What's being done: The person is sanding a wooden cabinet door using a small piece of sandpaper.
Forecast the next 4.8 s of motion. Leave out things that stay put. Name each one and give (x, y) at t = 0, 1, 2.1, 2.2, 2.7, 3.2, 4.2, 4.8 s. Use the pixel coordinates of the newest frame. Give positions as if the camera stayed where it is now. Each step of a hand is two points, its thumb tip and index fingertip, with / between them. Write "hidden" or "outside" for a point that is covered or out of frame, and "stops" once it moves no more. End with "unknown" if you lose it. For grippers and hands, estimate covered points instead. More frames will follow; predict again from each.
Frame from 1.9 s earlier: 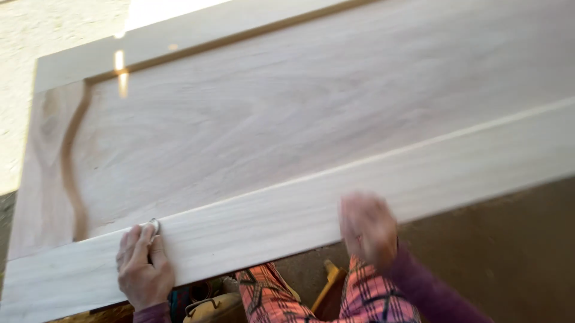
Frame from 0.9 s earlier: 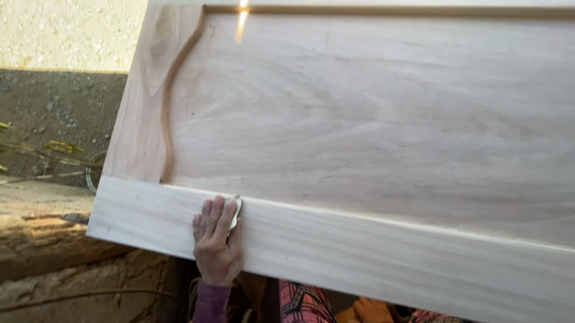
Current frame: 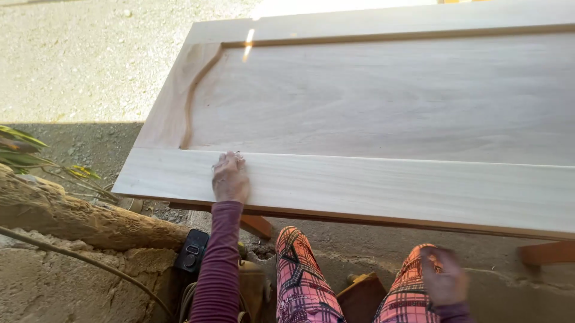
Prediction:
small piece of sandpaper: (234, 159) (295, 163) (340, 169) (331, 167) (304, 162) (296, 164) (311, 161) (286, 159)
left hand: (252, 159)/(247, 155) (297, 164)/(295, 160) (342, 170)/(340, 166) (336, 171)/(334, 166) (323, 167)/(319, 162) (315, 164)/(312, 162) (310, 161)/(311, 162) (297, 156)/(296, 160)
right hand: (420, 253)/(421, 251) (436, 183)/(454, 161) (440, 179)/(453, 161) (441, 179)/(453, 161) (438, 179)/(451, 162) (440, 176)/(452, 160) stops

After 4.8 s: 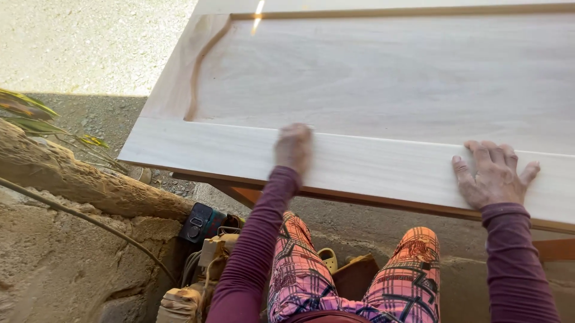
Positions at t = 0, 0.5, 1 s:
small piece of sandpaper: (296, 134) (271, 129) (268, 132)
left hand: (308, 132)/(306, 136) (282, 127)/(279, 130) (278, 130)/(278, 133)

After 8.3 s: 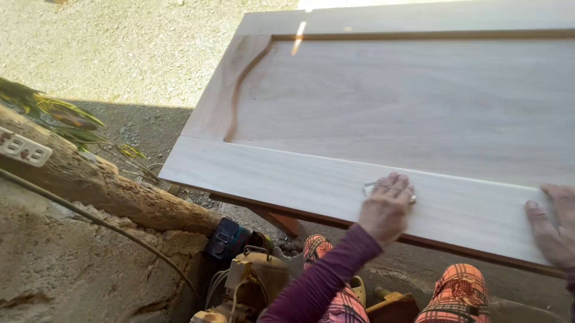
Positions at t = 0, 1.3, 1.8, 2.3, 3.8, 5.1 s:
small piece of sandpaper: (390, 189) (384, 181) (348, 172) (411, 214) (277, 155) (367, 170)
left hand: (399, 193)/(392, 187) (400, 187)/(393, 180) (335, 158)/(350, 163) (400, 225)/(416, 212) (287, 158)/(283, 157) (361, 177)/(365, 174)
right hand: (528, 202)/(542, 191) (505, 209)/(522, 193) (500, 210)/(512, 195) (424, 215)/(413, 209) (473, 221)/(499, 211) (488, 220)/(515, 212)

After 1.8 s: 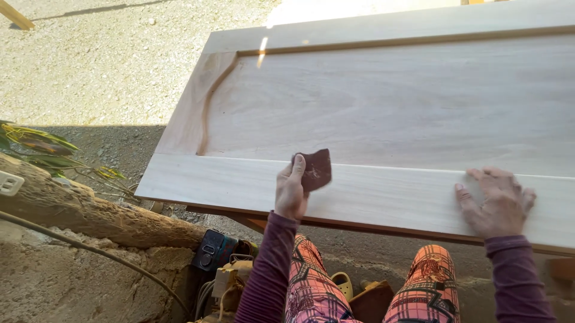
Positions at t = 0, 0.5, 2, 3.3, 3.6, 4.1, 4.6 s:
small piece of sandpaper: (314, 170) (371, 200) (250, 161) (335, 166) (278, 166) (287, 168) (294, 167)
left hand: (300, 158)/(315, 161) (359, 211)/(373, 197) (261, 163)/(257, 163) (330, 173)/(334, 170) (287, 170)/(289, 167) (300, 171)/(300, 170) (309, 170)/(310, 169)
right hand: (456, 189)/(466, 174) (386, 200)/(376, 197) (435, 202)/(456, 190) (448, 199)/(470, 189) (443, 197)/(466, 187) (438, 196)/(462, 187) (438, 198)/(460, 187)

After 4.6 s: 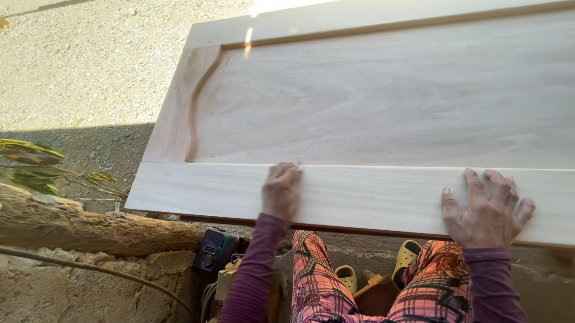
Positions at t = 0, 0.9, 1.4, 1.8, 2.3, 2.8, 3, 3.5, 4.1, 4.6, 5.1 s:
small piece of sandpaper: (293, 169) (355, 188) (331, 191) (315, 190) (272, 179) (321, 196) (324, 193) (297, 196) (237, 192) (202, 189) (170, 187)
left hand: (310, 171)/(310, 170) (347, 189)/(348, 188) (329, 189)/(333, 186) (322, 192)/(323, 193) (291, 184)/(294, 185) (327, 201)/(331, 197) (333, 201)/(338, 197) (309, 201)/(313, 196) (248, 193)/(247, 194) (213, 189)/(212, 195) (178, 185)/(177, 188)
right hand: (449, 194)/(473, 182) (459, 198)/(483, 186) (455, 195)/(483, 180) (455, 201)/(475, 188) (471, 207)/(490, 197) (479, 213)/(494, 197) (481, 215)/(497, 199) (483, 215)/(497, 198) (481, 206)/(501, 190) (477, 204)/(499, 186) (477, 200)/(498, 183)

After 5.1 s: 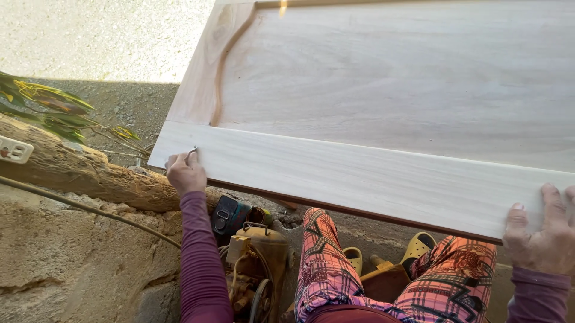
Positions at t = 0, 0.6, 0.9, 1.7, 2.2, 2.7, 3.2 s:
small piece of sandpaper: (190, 154) (208, 144) (256, 140) (285, 142) (274, 141) (279, 143) (308, 148)
left hand: (198, 153)/(197, 156) (218, 143)/(218, 147) (259, 143)/(256, 146) (293, 147)/(294, 147) (283, 146)/(283, 145) (286, 145)/(285, 148) (324, 151)/(319, 155)
right hand: (522, 207)/(551, 192) (522, 210)/(552, 191) (528, 208)/(554, 193) (522, 211)/(547, 197) (526, 210)/(552, 197) (521, 211)/(548, 200) (522, 218)/(544, 205)

